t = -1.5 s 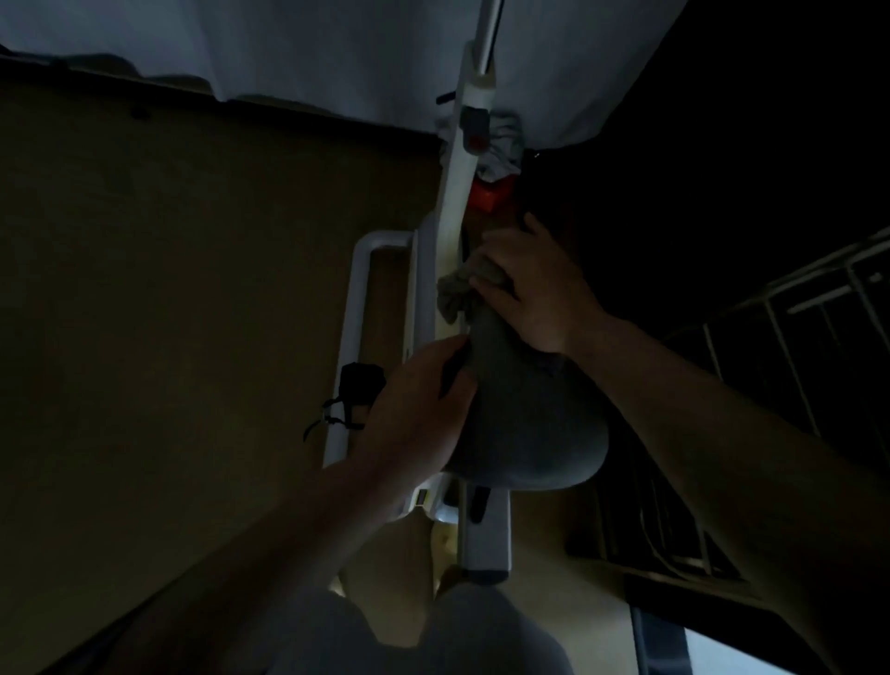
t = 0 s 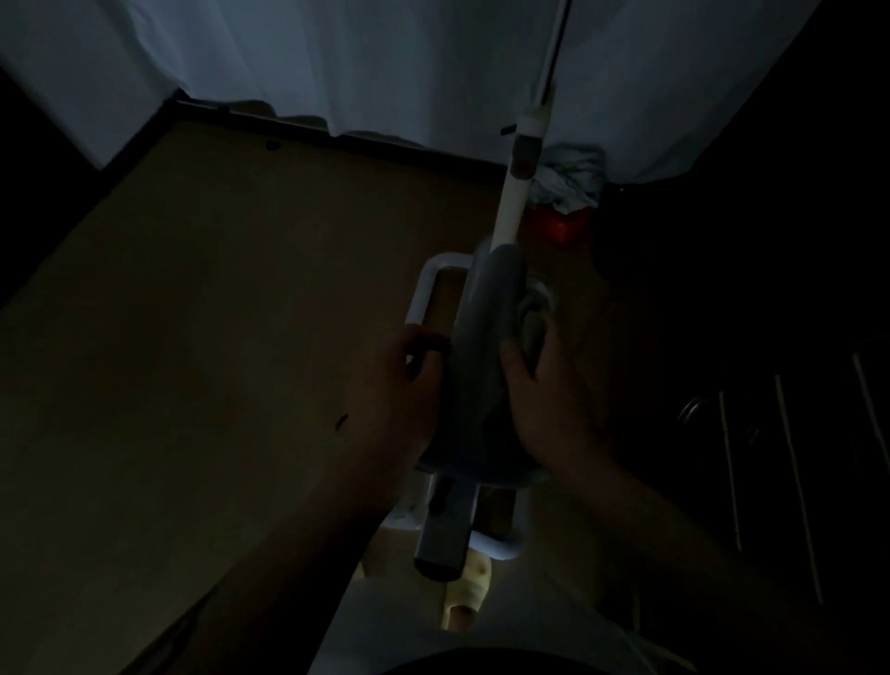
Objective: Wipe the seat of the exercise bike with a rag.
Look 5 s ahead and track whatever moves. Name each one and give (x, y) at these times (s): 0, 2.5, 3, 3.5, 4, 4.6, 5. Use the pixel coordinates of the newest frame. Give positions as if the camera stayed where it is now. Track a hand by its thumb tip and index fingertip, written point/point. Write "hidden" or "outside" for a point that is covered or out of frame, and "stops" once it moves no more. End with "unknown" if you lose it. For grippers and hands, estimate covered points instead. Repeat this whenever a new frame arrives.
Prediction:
gray cloth rag: (535, 317) (411, 348) (381, 402) (371, 421) (377, 406) (454, 316) (477, 319)
left hand: (434, 349)/(457, 344) (367, 374)/(384, 367) (340, 412)/(361, 400) (343, 422)/(357, 405) (349, 405)/(370, 391) (379, 389)/(397, 375) (435, 380)/(453, 364)
right hand: (497, 332)/(531, 294) (390, 353)/(395, 349) (376, 416)/(354, 395) (394, 464)/(370, 440) (361, 421)/(367, 404) (439, 322)/(451, 306) (448, 371)/(483, 327)

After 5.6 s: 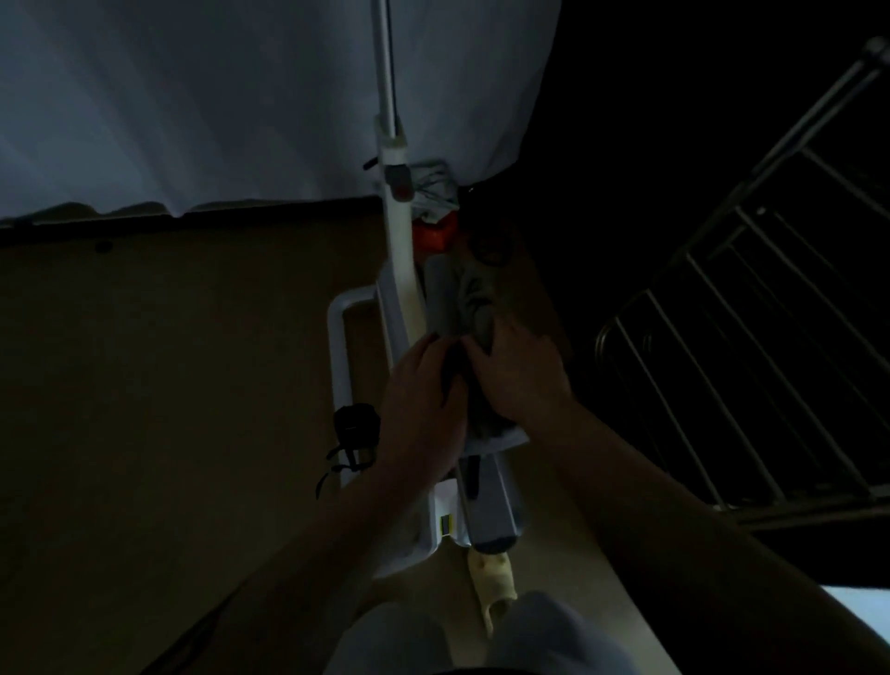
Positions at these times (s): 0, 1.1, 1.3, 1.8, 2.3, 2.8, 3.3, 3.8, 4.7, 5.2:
gray cloth rag: (477, 302) (551, 361) (546, 364) (551, 360) (533, 344) (514, 339) (522, 345) (515, 333) (500, 318) (476, 297)
left hand: (459, 363)/(463, 337) (480, 350)/(459, 333) (481, 352)/(463, 339) (481, 352)/(464, 337) (477, 353)/(458, 337) (476, 353)/(463, 336) (477, 353)/(464, 340) (474, 354)/(466, 339) (467, 351)/(463, 337) (451, 345)/(449, 332)
right hand: (465, 334)/(487, 326) (532, 356)/(544, 357) (518, 367)/(540, 359) (526, 351)/(541, 349) (516, 341)/(532, 340) (503, 338)/(512, 343) (501, 353)/(518, 343) (501, 327)/(513, 336) (492, 318)/(496, 319) (452, 313)/(476, 292)

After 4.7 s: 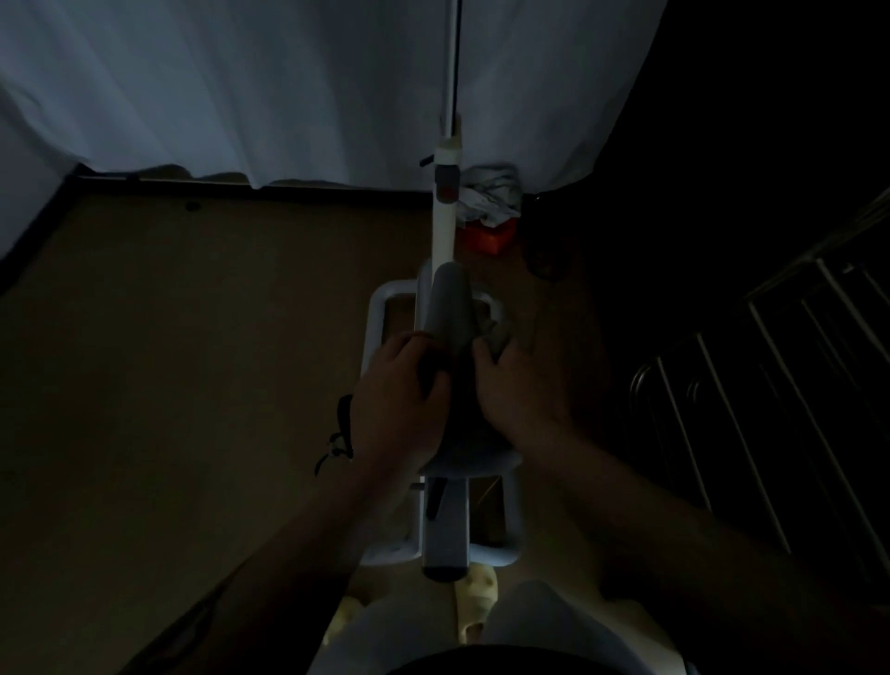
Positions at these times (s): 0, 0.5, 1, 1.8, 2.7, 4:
gray cloth rag: (494, 338) (477, 312) (470, 311) (427, 289) (468, 292) (453, 360)
left hand: (444, 367)/(448, 352) (433, 358)/(435, 344) (425, 358)/(431, 347) (424, 361)/(426, 352) (418, 363)/(428, 359) (403, 385)/(413, 357)
right hand: (482, 338)/(493, 339) (446, 324)/(480, 307) (444, 329)/(484, 287) (414, 293)/(417, 272) (446, 320)/(486, 267) (423, 384)/(457, 348)

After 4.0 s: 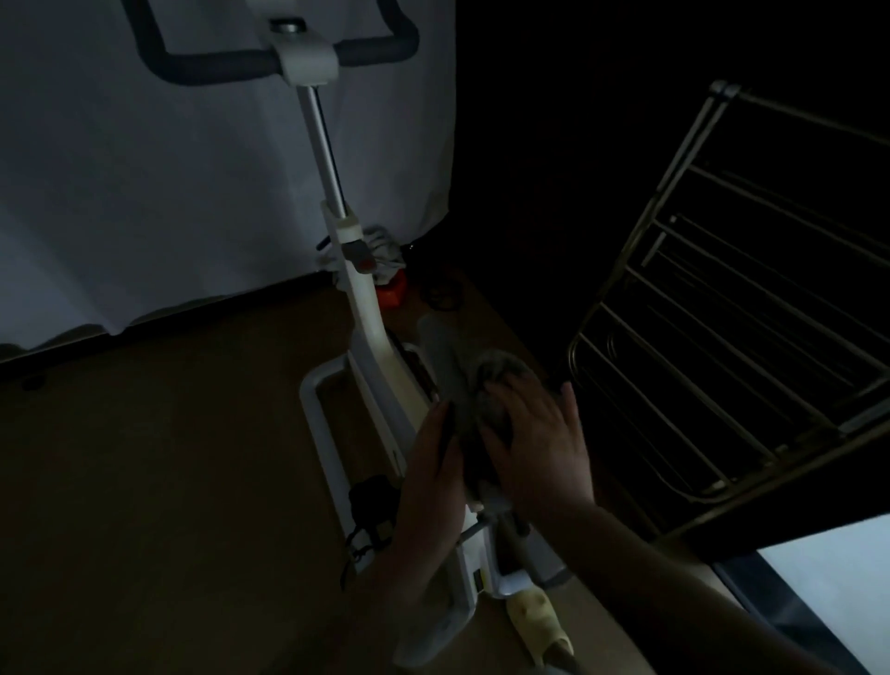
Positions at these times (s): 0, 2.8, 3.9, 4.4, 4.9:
gray cloth rag: (494, 387) (423, 406) (438, 391) (429, 313) (459, 366)
left hand: (461, 429)/(461, 400) (436, 447)/(436, 444) (469, 412)/(442, 401) (478, 379)/(458, 380) (480, 396)/(465, 377)
right hand: (483, 418)/(488, 377) (415, 427)/(409, 423) (444, 404)/(420, 399) (433, 327)/(421, 308) (487, 400)/(462, 377)

